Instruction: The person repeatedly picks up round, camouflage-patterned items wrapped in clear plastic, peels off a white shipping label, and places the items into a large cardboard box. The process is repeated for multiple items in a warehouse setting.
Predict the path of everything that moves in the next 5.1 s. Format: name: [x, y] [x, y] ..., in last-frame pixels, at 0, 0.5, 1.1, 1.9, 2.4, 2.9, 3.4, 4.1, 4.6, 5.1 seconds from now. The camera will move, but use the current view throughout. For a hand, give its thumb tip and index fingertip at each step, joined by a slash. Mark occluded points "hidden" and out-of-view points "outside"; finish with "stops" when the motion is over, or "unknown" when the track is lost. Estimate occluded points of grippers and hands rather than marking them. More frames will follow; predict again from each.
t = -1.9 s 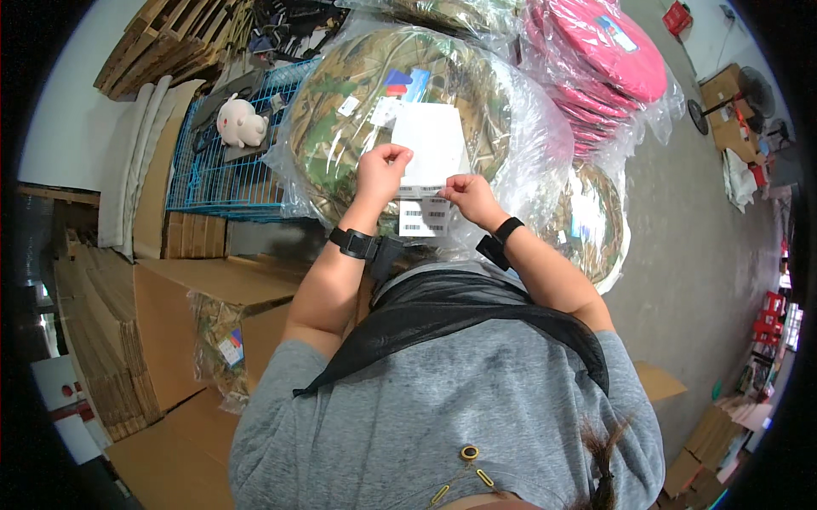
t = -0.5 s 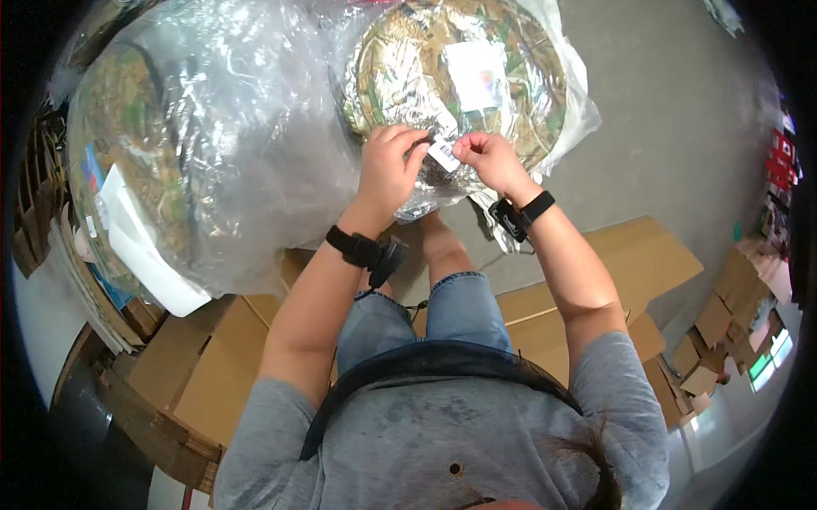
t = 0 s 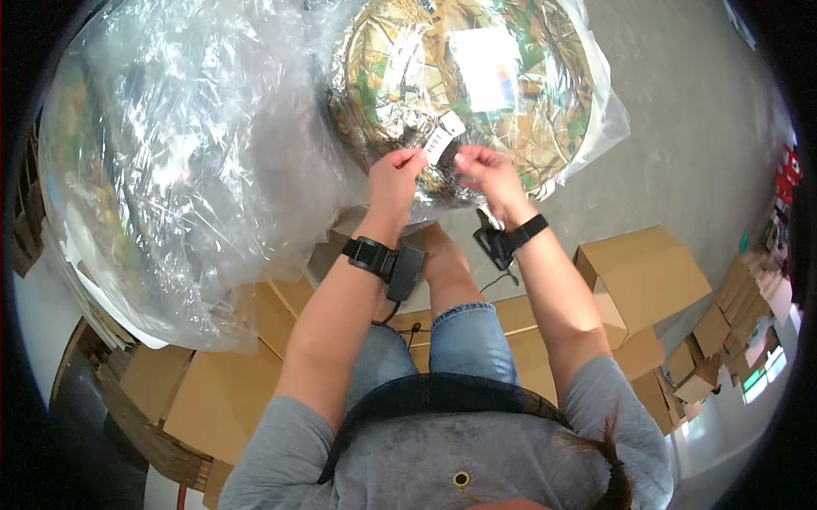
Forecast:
round camouflage item in clear plastic: [462, 89] [462, 89] [462, 89] [462, 89] [464, 88] [579, 121] [492, 370] outside outside [222, 475]
white barcode label: [437, 145] [442, 97] [435, 97] [432, 102] [431, 104] hidden hidden outside outside [240, 483]
left hand: [424, 155]/[426, 154] [431, 151]/[420, 138] [430, 156]/[423, 145] [419, 158]/[408, 148] [394, 122]/[367, 123] [548, 293]/[550, 270] [403, 494]/[407, 484] outside/[291, 509] outside [257, 486]/[252, 480]
right hand: [461, 154]/[463, 149] [453, 99]/[457, 101] [441, 102]/[448, 92] [451, 85]/[458, 85] [546, 153]/[561, 158] [579, 199]/[554, 199] [592, 308]/[571, 292] outside/[230, 498] [178, 483]/[180, 476] [163, 435]/[166, 431]

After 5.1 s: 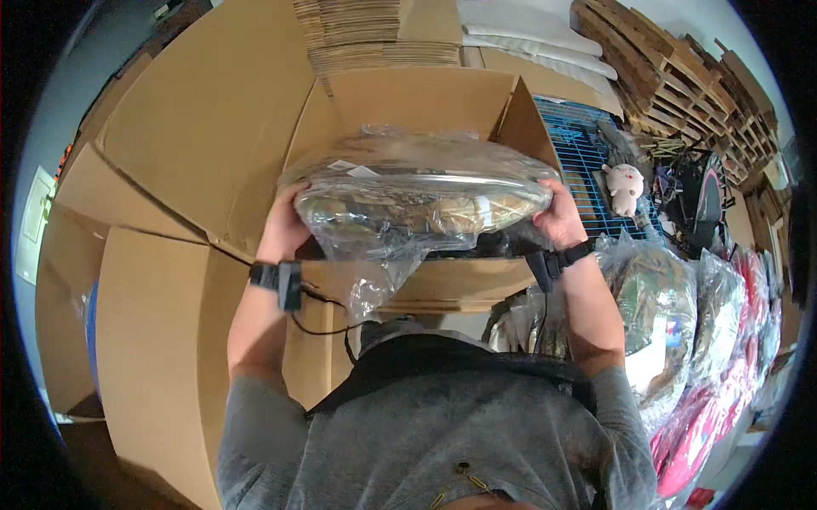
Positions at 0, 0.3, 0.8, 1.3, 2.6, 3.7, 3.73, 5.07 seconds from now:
round camouflage item in clear plastic: [421, 198] [419, 197] [422, 198] [425, 211] [426, 219] [426, 219] [426, 219] [438, 185]
white barcode label: [341, 166] [370, 195] [370, 203] hidden [376, 210] [376, 210] [376, 210] hidden
large open cardboard box: [408, 166] [408, 166] [408, 166] [408, 166] [415, 178] [426, 262] [425, 261] [487, 245]
left hand: [306, 184]/[319, 184] [337, 181]/[328, 189] [367, 217]/[373, 196] [374, 243]/[393, 213] [384, 300]/[388, 297] [401, 365]/[411, 350] [400, 363]/[408, 348] [468, 236]/[487, 224]
right hand: [537, 179]/[527, 178] [494, 207]/[503, 221] [488, 190]/[496, 176] [464, 232]/[459, 194] [464, 297]/[478, 293] [458, 378]/[461, 360] [456, 376]/[460, 358] [441, 276]/[452, 278]

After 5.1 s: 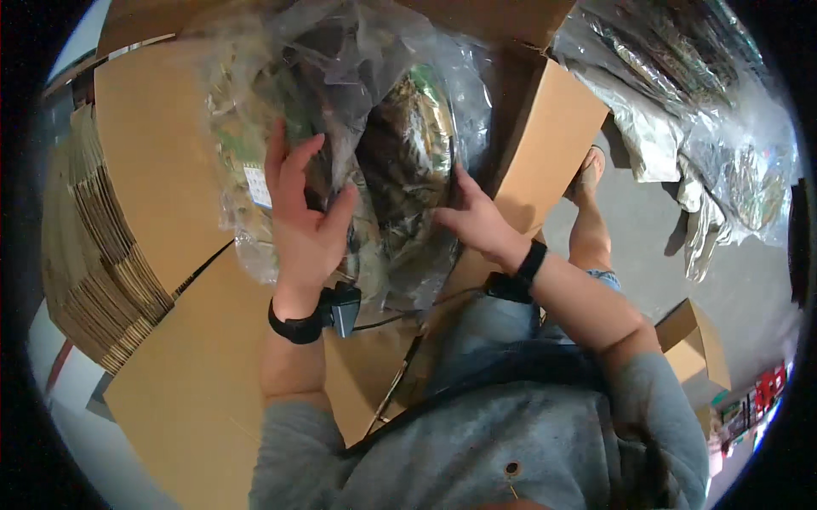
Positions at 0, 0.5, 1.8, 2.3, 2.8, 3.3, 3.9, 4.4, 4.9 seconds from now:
round camouflage item in clear plastic: [274, 159] [270, 148] [252, 170] [261, 152] [236, 149] [238, 156] [258, 144] [257, 135] [277, 132]
round camouflage item in clear plastic: [408, 153] [372, 175] [323, 252] [348, 244] [326, 249] [338, 251] [344, 238] [348, 250] [352, 240]
round camouflage item in clear plastic: hidden [437, 139] [437, 139] [416, 124] [386, 210] [398, 209] stops
round camouflage item in clear plastic: hidden hidden hidden hidden [428, 105] [421, 109] [427, 112] [426, 139] [427, 147]
left hand: [348, 187]/[321, 137] [361, 174]/[363, 152] [363, 208]/[348, 193] [371, 186]/[365, 171] [369, 191]/[363, 167] [373, 194]/[365, 173] [383, 182]/[377, 167] [391, 170]/[418, 142] [410, 167]/[411, 135]
right hand: [437, 207]/[450, 169] [418, 229]/[415, 188] [396, 244]/[363, 212] [414, 172]/[420, 144] [390, 230]/[358, 192] [402, 145]/[439, 119] [417, 136]/[452, 121] [388, 175]/[389, 151] [431, 127]/[434, 121]

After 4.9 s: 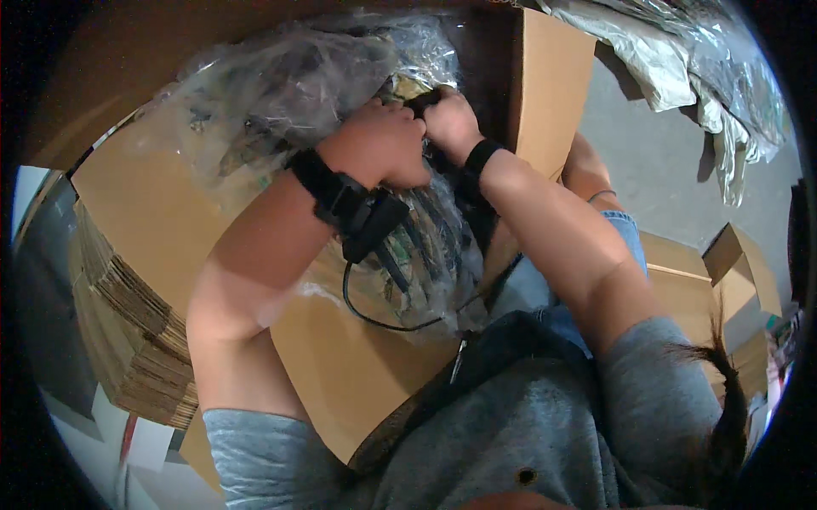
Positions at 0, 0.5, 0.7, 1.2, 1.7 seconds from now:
round camouflage item in clear plastic: [274, 166] [272, 170] [288, 168] [276, 164] [260, 178]
round camouflage item in clear plastic: [377, 261] [377, 266] [371, 247] [358, 250] [352, 258]
round camouflage item in clear plastic: [408, 236] [408, 233] [405, 221] [394, 232] [388, 233]
round camouflage item in clear plastic: [428, 140] [432, 181] [430, 177] [429, 197] [422, 204]
left hand: [414, 170]/[406, 134] [406, 168]/[402, 140] [421, 117]/[418, 103] [392, 134]/[383, 133] [387, 145]/[373, 144]
right hand: [428, 114]/[429, 106] [419, 147]/[414, 150] [428, 136]/[417, 137] [428, 156]/[414, 144] [415, 113]/[428, 98]

